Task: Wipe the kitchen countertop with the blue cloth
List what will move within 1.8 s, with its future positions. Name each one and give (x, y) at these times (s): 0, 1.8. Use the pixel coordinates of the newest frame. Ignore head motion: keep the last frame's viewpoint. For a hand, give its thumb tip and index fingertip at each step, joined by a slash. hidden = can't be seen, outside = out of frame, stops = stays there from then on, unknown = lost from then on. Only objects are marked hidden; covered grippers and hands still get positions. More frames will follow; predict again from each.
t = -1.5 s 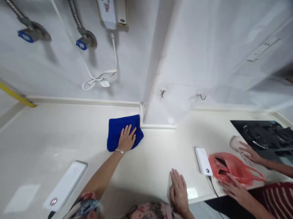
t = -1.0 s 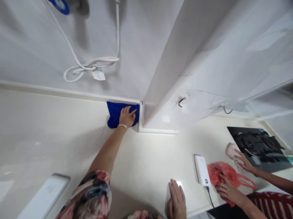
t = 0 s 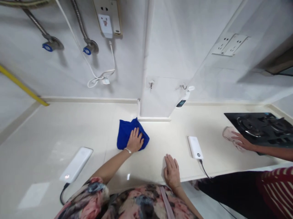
blue cloth: (132, 134) (82, 121)
left hand: (143, 139)/(142, 133) (90, 119)/(89, 115)

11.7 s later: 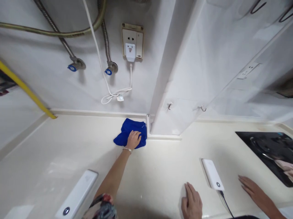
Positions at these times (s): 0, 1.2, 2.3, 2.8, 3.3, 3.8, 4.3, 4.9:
blue cloth: (132, 134) (140, 131) (135, 146) (136, 132) (136, 125) (135, 138) (146, 168) (146, 142)
left hand: (140, 136)/(142, 133) (148, 126)/(149, 124) (145, 149)/(147, 141) (144, 134)/(146, 131) (144, 124)/(145, 122) (144, 139)/(145, 135) (154, 169)/(158, 165) (149, 138)/(150, 134)

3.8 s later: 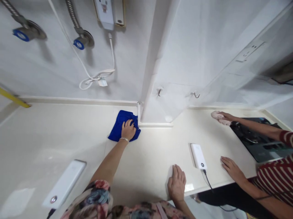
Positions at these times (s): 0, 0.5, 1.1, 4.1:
blue cloth: (125, 127) (136, 155) (136, 131) (169, 158)
left hand: (134, 127)/(135, 124) (144, 156)/(147, 152) (139, 126)/(141, 122) (115, 144)/(108, 138)
right hand: (173, 178)/(174, 166) (173, 177)/(173, 166) (171, 178)/(172, 165) (166, 155)/(169, 146)

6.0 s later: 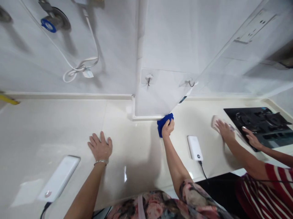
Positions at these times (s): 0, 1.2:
blue cloth: (165, 125) (170, 134)
right hand: (164, 120)/(166, 116) (175, 131)/(174, 126)

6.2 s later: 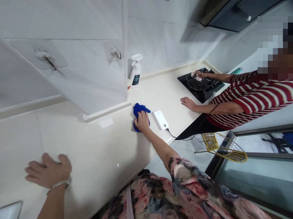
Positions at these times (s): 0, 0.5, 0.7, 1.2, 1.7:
blue cloth: (141, 117) (129, 123) (115, 145) (143, 138) (128, 130)
right hand: (136, 119)/(137, 113) (122, 127)/(123, 118) (110, 151)/(108, 141) (138, 143)/(138, 134) (121, 135)/(124, 126)

